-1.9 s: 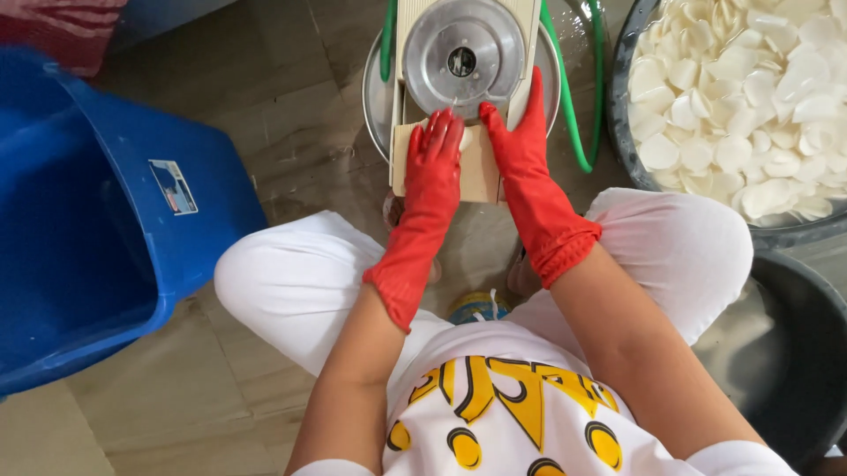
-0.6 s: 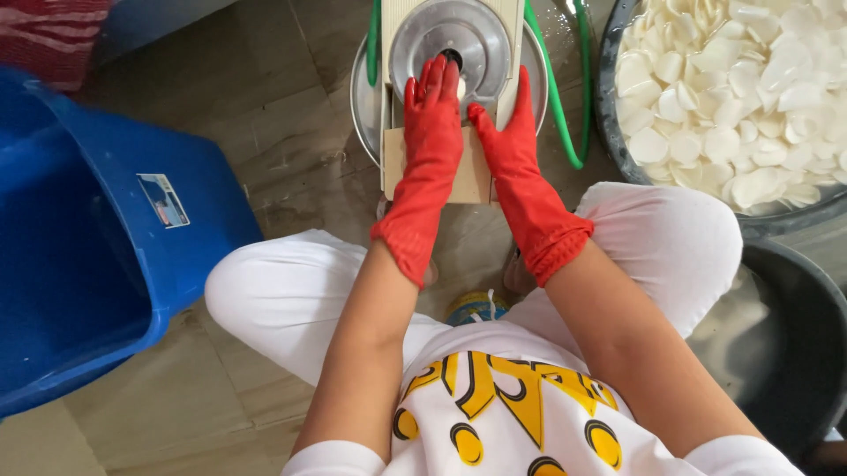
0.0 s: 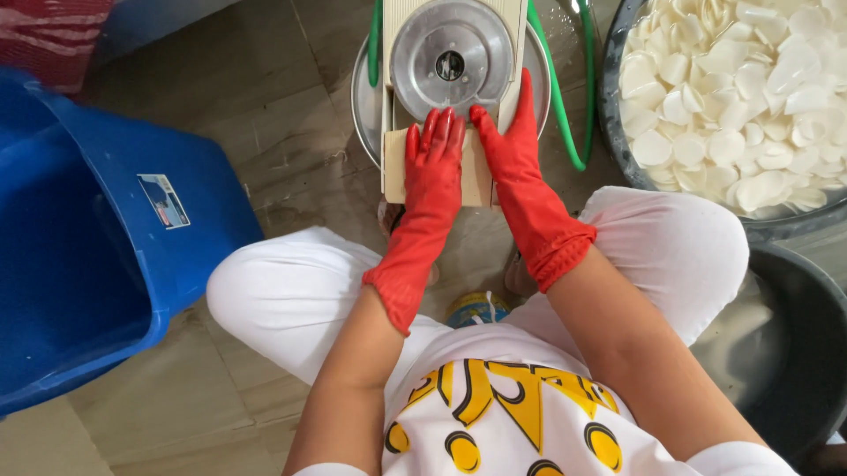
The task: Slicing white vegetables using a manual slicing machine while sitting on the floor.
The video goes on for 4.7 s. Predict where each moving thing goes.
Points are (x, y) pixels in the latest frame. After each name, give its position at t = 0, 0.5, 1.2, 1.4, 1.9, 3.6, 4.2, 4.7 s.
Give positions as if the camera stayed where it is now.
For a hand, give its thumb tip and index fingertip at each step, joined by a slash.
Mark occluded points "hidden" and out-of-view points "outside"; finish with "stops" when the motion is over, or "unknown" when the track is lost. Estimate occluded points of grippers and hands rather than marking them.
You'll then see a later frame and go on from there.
small white vegetable stub: hidden hidden hidden hidden (458, 100) (33, 336) hidden hidden
left hand: (459, 155)/(461, 118) (458, 158)/(462, 123) (463, 106)/(465, 70) (461, 156)/(464, 119) (436, 90)/(444, 63) (29, 339)/(7, 326) (762, 264)/(776, 262) (751, 101)/(725, 86)
right hand: (475, 113)/(522, 71) (478, 111)/(524, 73) (479, 115)/(521, 72) (478, 111)/(520, 70) (479, 113)/(525, 72) outside (696, 297)/(700, 297) (633, 299)/(664, 308)

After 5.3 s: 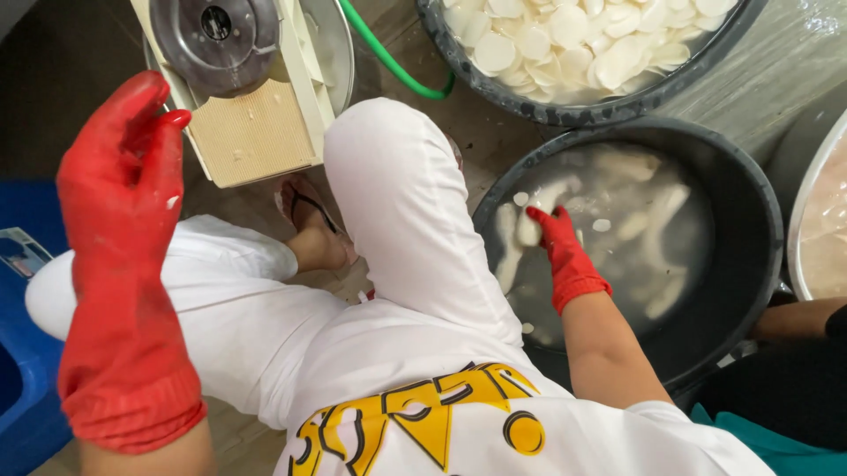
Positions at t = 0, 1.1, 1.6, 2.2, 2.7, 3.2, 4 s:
long peeled white root vegetable: (540, 212) (551, 179) (631, 116) outside (173, 70) (186, 53) (194, 67)
left hand: (182, 132)/(154, 87) (163, 208)/(133, 175) (205, 169)/(173, 127) outside (205, 72)/(183, 65) (223, 44)/(206, 37) (228, 46)/(214, 43)
right hand: (533, 208)/(555, 206) (563, 150)/(558, 158) (662, 121)/(619, 101) outside (293, 66)/(326, 12) (296, 82)/(327, 25) (302, 86)/(328, 26)

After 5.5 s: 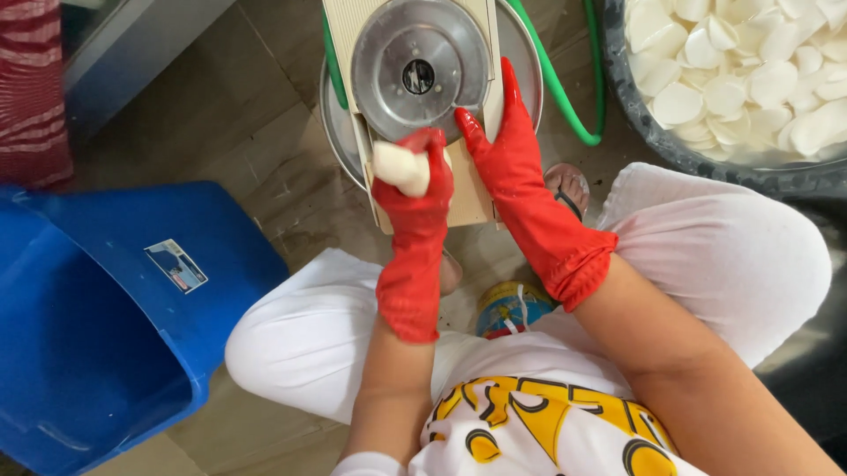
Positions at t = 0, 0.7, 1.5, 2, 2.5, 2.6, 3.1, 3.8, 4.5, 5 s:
long peeled white root vegetable: (402, 168) (393, 143) (386, 113) (391, 136) (384, 84) (382, 77) (388, 130) (396, 165) (382, 111) (376, 100)
left hand: (439, 141)/(430, 140) (433, 121)/(418, 126) (424, 94)/(422, 90) (431, 116)/(409, 119) (433, 86)/(383, 50) (435, 84)/(389, 35) (427, 114)/(412, 114) (428, 145)/(420, 146) (419, 91)/(415, 97) (409, 82)/(407, 85)

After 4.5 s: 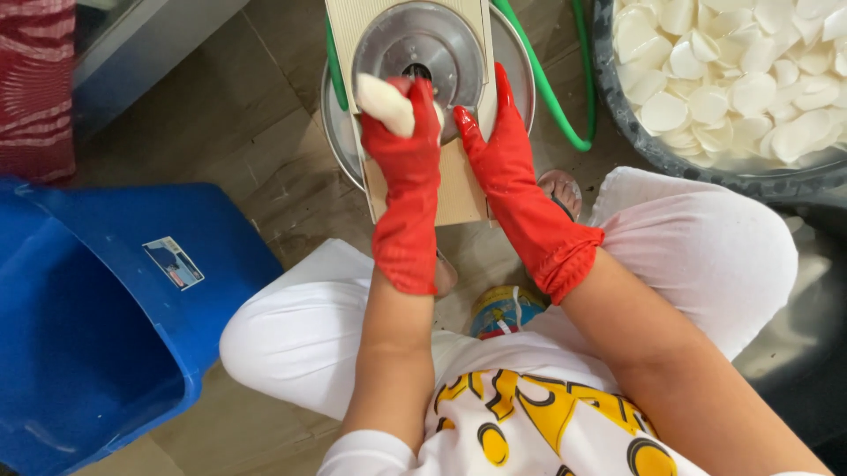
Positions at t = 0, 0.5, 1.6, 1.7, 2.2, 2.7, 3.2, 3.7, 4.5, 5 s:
long peeled white root vegetable: (385, 104) (380, 93) (402, 163) (398, 150) (394, 130) (392, 112) (386, 96) (384, 87) (396, 141) (391, 124)
left hand: (421, 86)/(417, 92) (412, 77)/(410, 81) (435, 145)/(428, 147) (430, 133)/(416, 136) (429, 115)/(416, 116) (425, 100)/(419, 103) (420, 82)/(413, 84) (417, 75)/(412, 77) (429, 127)/(416, 127) (422, 112)/(420, 114)

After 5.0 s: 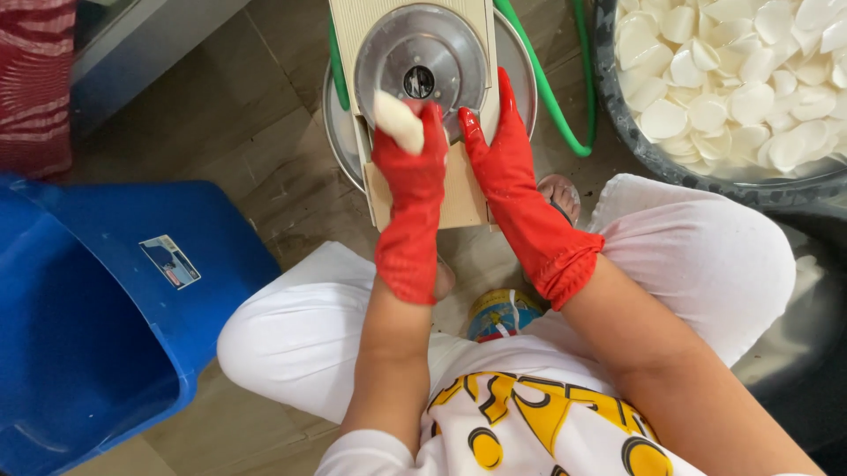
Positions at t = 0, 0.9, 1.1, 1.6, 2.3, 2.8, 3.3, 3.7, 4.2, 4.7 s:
long peeled white root vegetable: (398, 123) (381, 74) (396, 134) (394, 134) (385, 98) (384, 82) (386, 79) (394, 103) (396, 94) (394, 86)
left hand: (430, 112)/(428, 114) (415, 60)/(386, 24) (430, 117)/(412, 98) (426, 116)/(414, 109) (418, 81)/(404, 75) (416, 66)/(398, 58) (417, 62)/(403, 56) (424, 87)/(411, 83) (427, 80)/(411, 73) (427, 73)/(409, 67)

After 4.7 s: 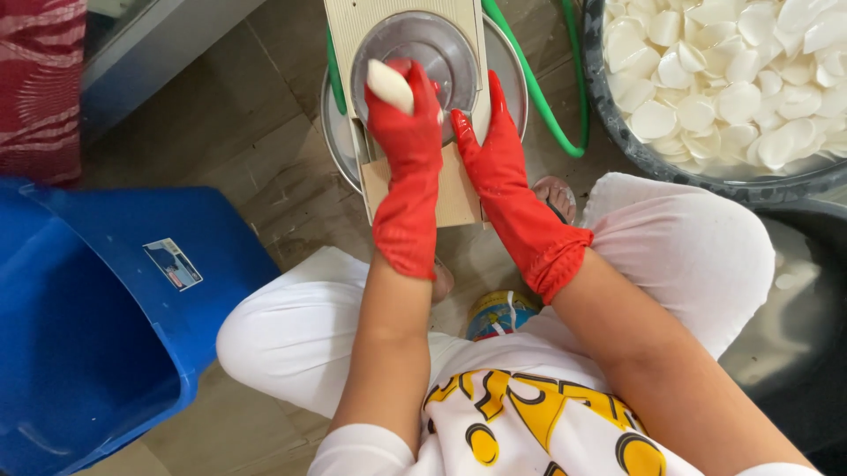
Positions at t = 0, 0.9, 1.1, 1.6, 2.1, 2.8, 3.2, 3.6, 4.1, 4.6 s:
long peeled white root vegetable: (390, 87) (394, 104) (394, 105) (396, 120) (398, 126) (393, 104) (393, 73) (412, 115) (409, 106) (394, 86)
left hand: (422, 74)/(405, 69) (426, 93)/(413, 86) (427, 94)/(409, 86) (427, 108)/(414, 102) (430, 115)/(415, 108) (425, 92)/(408, 89) (412, 48)/(363, 4) (431, 97)/(420, 77) (428, 90)/(412, 68) (405, 60)/(383, 44)

